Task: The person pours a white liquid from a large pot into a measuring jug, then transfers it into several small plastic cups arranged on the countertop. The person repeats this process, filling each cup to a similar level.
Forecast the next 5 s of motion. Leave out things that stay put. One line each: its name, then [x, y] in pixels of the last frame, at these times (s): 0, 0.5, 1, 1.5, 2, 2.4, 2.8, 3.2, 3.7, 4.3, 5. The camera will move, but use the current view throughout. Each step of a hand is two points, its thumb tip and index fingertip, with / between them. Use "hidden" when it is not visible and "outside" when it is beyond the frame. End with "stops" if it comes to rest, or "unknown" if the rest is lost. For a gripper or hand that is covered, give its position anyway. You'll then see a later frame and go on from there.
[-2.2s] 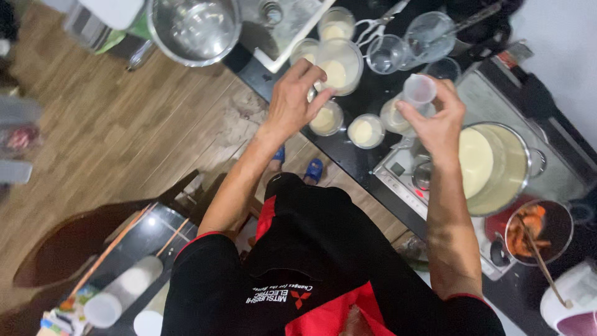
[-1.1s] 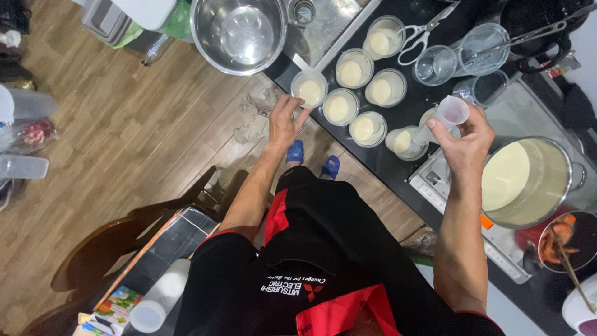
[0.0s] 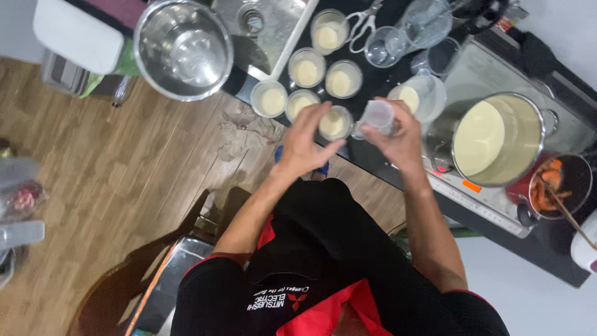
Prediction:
small translucent measuring cup: [377, 117] [385, 111] [367, 94] [374, 91] [392, 89] [372, 88] [375, 97] [378, 103] [398, 80] [380, 88] [395, 104]
left hand: [340, 140]/[326, 105] [374, 128]/[366, 95] [358, 112]/[343, 88] [364, 107]/[353, 82] [376, 106]/[369, 78] [365, 107]/[354, 78] [368, 117]/[364, 81] [361, 122]/[362, 84] [337, 112]/[321, 75] [317, 127]/[303, 98] [408, 188]/[406, 170]
right hand: [362, 128]/[373, 101] [401, 132]/[422, 119] [407, 116]/[398, 126] [420, 120]/[413, 128] [417, 119]/[412, 125] [416, 120]/[409, 124] [425, 129]/[446, 116] [361, 118]/[371, 82] [385, 89]/[398, 54] [366, 99]/[381, 67] [483, 97]/[505, 81]

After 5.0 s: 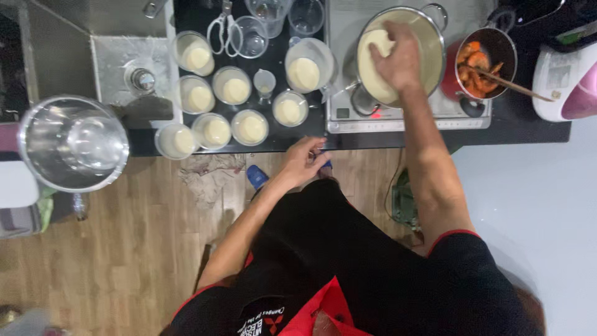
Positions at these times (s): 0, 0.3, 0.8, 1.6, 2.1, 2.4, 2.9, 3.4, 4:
large steel pot with two handles: [400, 56] [400, 56] [407, 90] [392, 85] [388, 80] [393, 86] [401, 92] [410, 100] [413, 98]
left hand: [329, 154]/[324, 137] [341, 121]/[339, 121] [341, 116]/[346, 120] [322, 123]/[329, 129] [313, 103]/[317, 112] [313, 108]/[318, 116] [317, 112]/[322, 120] [319, 110]/[323, 118] [319, 105]/[320, 114]
right hand: [373, 48]/[387, 26] [431, 38]/[453, 26] [433, 48]/[433, 53] [423, 43]/[439, 34] [420, 54]/[423, 52] [432, 53]/[440, 50] [435, 67]/[444, 63] [436, 80]/[442, 78] [438, 80]/[443, 80]

